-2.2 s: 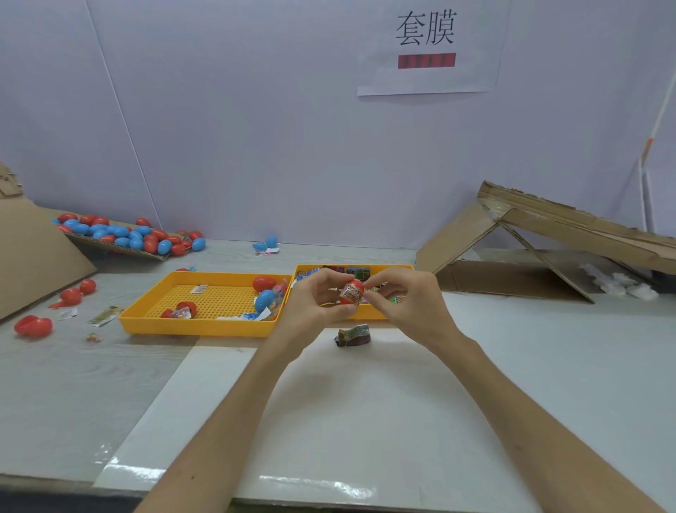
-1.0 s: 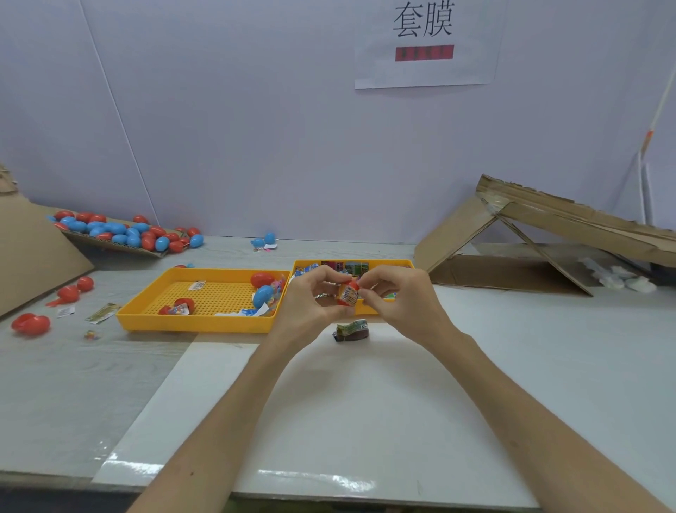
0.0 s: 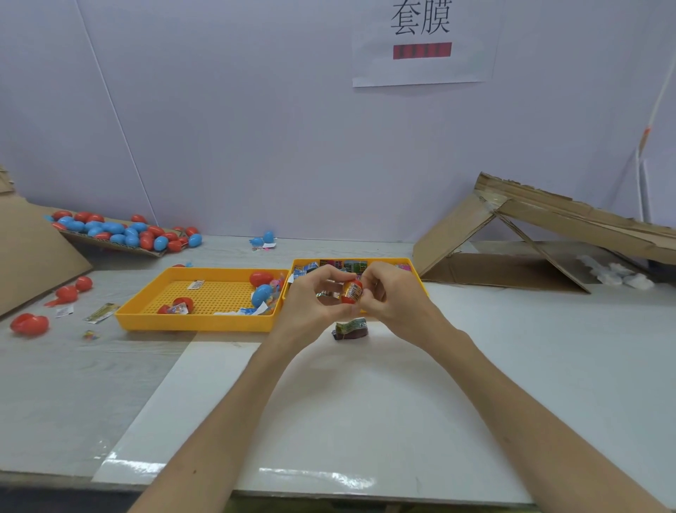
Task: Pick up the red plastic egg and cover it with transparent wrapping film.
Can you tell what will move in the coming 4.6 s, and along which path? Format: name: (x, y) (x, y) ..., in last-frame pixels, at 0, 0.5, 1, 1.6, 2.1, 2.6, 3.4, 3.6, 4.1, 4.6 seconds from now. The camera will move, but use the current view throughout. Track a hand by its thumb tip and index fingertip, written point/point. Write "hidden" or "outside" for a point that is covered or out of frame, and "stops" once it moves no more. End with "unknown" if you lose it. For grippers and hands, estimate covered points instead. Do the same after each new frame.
red plastic egg with printed sleeve: (352, 292) (349, 289) (348, 290) (353, 299) (355, 298) (355, 275) (349, 274) (344, 277) (346, 281) (348, 285)
left hand: (363, 307)/(357, 279) (359, 307)/(354, 279) (359, 307)/(351, 277) (365, 313)/(357, 284) (365, 314)/(358, 286) (344, 270)/(360, 263) (347, 274)/(350, 270) (356, 280)/(351, 266) (363, 287)/(356, 265) (363, 296)/(359, 272)
right hand: (366, 292)/(367, 293) (370, 278)/(369, 276) (358, 289)/(356, 285) (368, 299)/(367, 300) (368, 301)/(372, 301) (370, 269)/(365, 264) (356, 277)/(355, 267) (355, 270)/(354, 265) stops

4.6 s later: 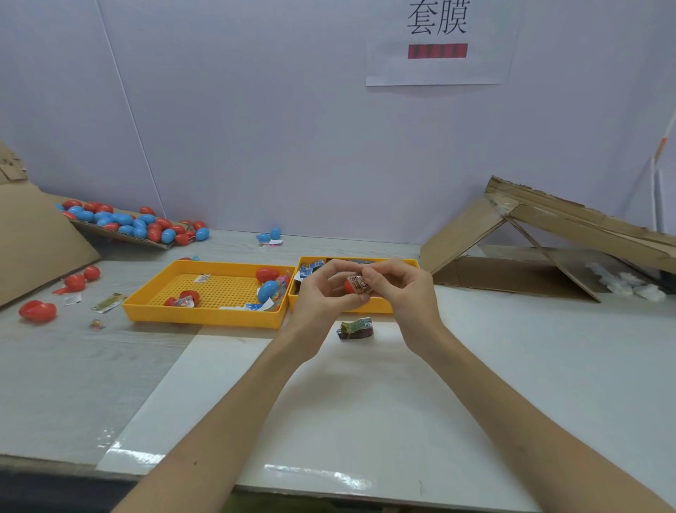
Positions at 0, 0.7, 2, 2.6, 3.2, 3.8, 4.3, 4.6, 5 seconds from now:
left hand: (370, 296)/(367, 272) (342, 259)/(365, 263) (349, 266)/(369, 281) (350, 265)/(357, 251) (357, 275)/(364, 263) (373, 287)/(371, 265) (370, 289)/(353, 264) (367, 296)/(360, 272) (371, 299)/(370, 275)
right hand: (366, 269)/(362, 269) (363, 272)/(361, 258) (370, 261)/(367, 264) (367, 273)/(366, 260) (370, 280)/(370, 280) (398, 251)/(398, 257) (364, 280)/(363, 272) (368, 286)/(367, 287) (379, 286)/(377, 289)

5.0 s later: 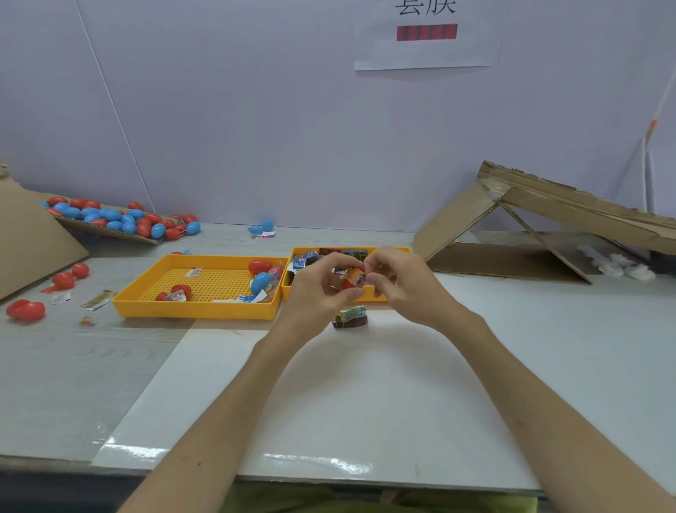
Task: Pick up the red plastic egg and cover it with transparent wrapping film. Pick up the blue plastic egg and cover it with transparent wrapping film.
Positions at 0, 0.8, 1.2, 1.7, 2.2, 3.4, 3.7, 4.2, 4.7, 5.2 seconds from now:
red plastic egg with printed sleeve: (353, 279) (352, 262) (350, 263) (441, 179) outside hidden hidden hidden hidden hidden
blue plastic egg: (260, 282) (260, 282) (260, 282) (260, 282) (260, 282) (260, 282) (260, 282) (264, 280) (351, 277) (337, 274)
green printed film sleeve: hidden hidden hidden hidden hidden (388, 306) (373, 306) (372, 295) (372, 285) (371, 285)
left hand: (365, 287)/(362, 263) (347, 262)/(355, 247) (339, 254)/(348, 257) (365, 317)/(369, 303) (358, 323)/(362, 288) (354, 322)/(365, 299) (342, 280)/(347, 279) (258, 289)/(261, 268) (338, 265)/(362, 273) (360, 275)/(353, 273)
right hand: (372, 274)/(370, 277) (360, 260)/(363, 255) (354, 271)/(353, 249) (444, 189)/(432, 189) (375, 301)/(365, 295) (398, 299)/(399, 301) (377, 301)/(382, 300) (378, 302)/(386, 299) (380, 283)/(378, 286) (380, 280)/(374, 288)

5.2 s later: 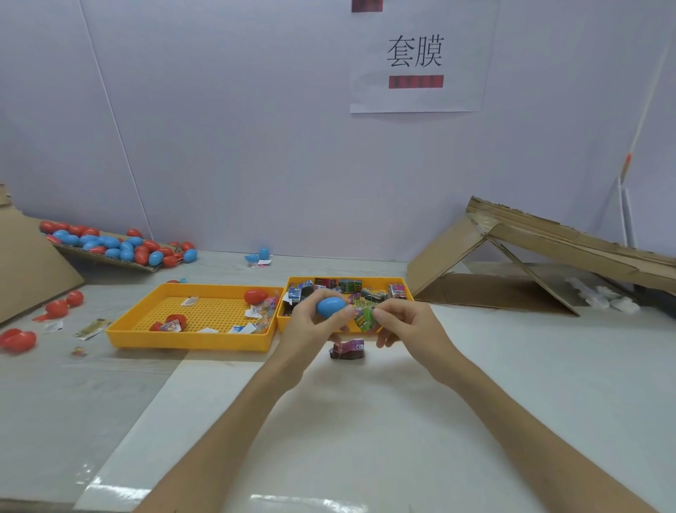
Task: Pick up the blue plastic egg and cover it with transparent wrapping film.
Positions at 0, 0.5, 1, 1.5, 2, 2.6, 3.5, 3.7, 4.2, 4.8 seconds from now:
blue plastic egg: (332, 307) (330, 304) (347, 308) (345, 309) (356, 318) (356, 322) (358, 332) (357, 322) (355, 323) (351, 325)
green printed film sleeve: (364, 317) (361, 328) (366, 316) (372, 316) (378, 311) (375, 322) (369, 326) (364, 314) (361, 315) (358, 318)
left hand: (354, 307)/(348, 305) (346, 300)/(348, 299) (342, 297)/(346, 301) (341, 300)/(351, 298) (350, 308)/(360, 303) (352, 308)/(357, 308) (362, 316)/(370, 317) (353, 307)/(360, 312) (352, 306)/(358, 307) (350, 307)/(354, 306)
right hand: (374, 312)/(368, 320) (371, 316)/(363, 327) (371, 311)/(365, 323) (378, 312)/(365, 304) (382, 310)/(379, 286) (374, 313)/(371, 287) (368, 312)/(371, 294) (373, 308)/(376, 301) (366, 315)/(370, 315) (364, 316)/(367, 318)

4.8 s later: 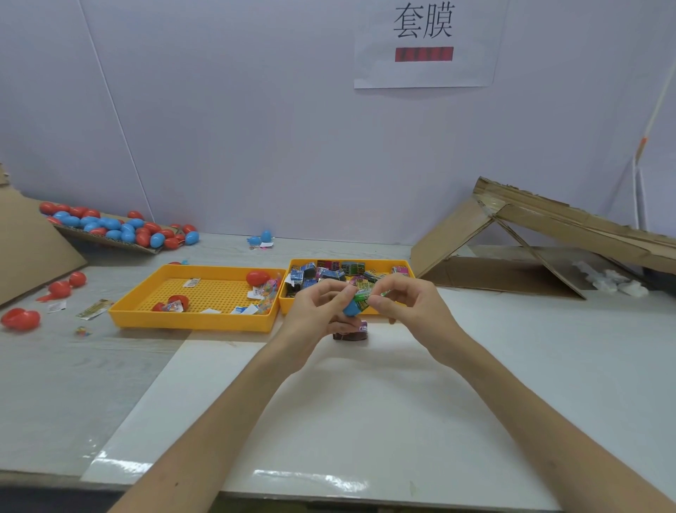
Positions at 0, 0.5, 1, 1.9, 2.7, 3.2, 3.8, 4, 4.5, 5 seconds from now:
blue plastic egg: (354, 306) (354, 305) (354, 303) (363, 293) (357, 295) (362, 300) (366, 311) (368, 313) (366, 318) (363, 299)
green printed film sleeve: (361, 299) (361, 298) (360, 296) (365, 290) (357, 295) (362, 299) (366, 310) (368, 312) (366, 318) (363, 298)
left hand: (353, 288)/(357, 288) (354, 288)/(356, 286) (355, 287)/(355, 287) (354, 290)/(359, 284) (358, 285)/(364, 278) (359, 294)/(367, 275) (368, 323)/(373, 281) (368, 328)/(373, 283) (369, 338)/(369, 285) (363, 312)/(360, 272)
right hand: (367, 297)/(370, 299) (366, 298)/(368, 298) (366, 300)/(366, 301) (364, 305)/(373, 269) (364, 296)/(364, 279) (370, 292)/(365, 287) (367, 302)/(363, 300) (367, 294)/(364, 300) (363, 305)/(368, 306) (374, 287)/(363, 283)

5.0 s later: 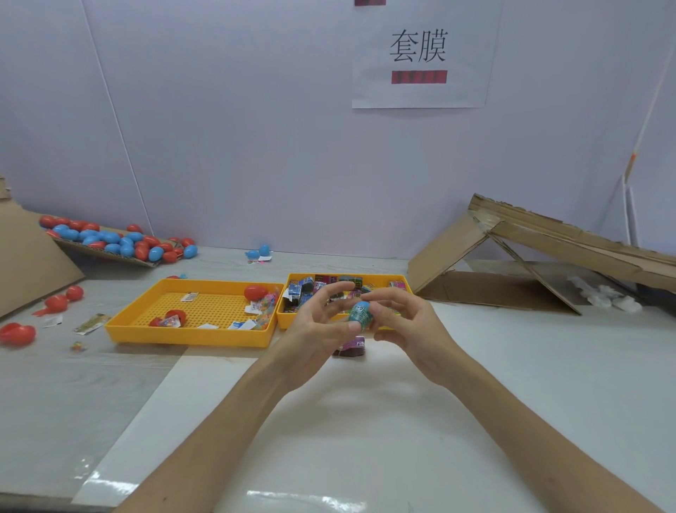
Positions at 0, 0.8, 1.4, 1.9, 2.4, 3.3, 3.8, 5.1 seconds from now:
blue plastic egg: (360, 315) (364, 326) (366, 335) (361, 311) (362, 313) (363, 312) (361, 309) (365, 315)
green printed film sleeve: (360, 314) (364, 325) (366, 334) (363, 311) (362, 313) (362, 312) (358, 309) (361, 315)
left hand: (361, 328)/(357, 287) (368, 343)/(367, 298) (372, 353)/(375, 307) (362, 318)/(362, 290) (359, 315)/(366, 290) (358, 310)/(372, 293) (352, 297)/(371, 299) (354, 307)/(367, 301)
right hand: (371, 303)/(361, 299) (367, 311)/(368, 310) (364, 318)/(375, 318) (374, 300)/(365, 300) (370, 305)/(366, 306) (363, 319)/(373, 312) (362, 317)/(364, 301) (377, 304)/(377, 314)

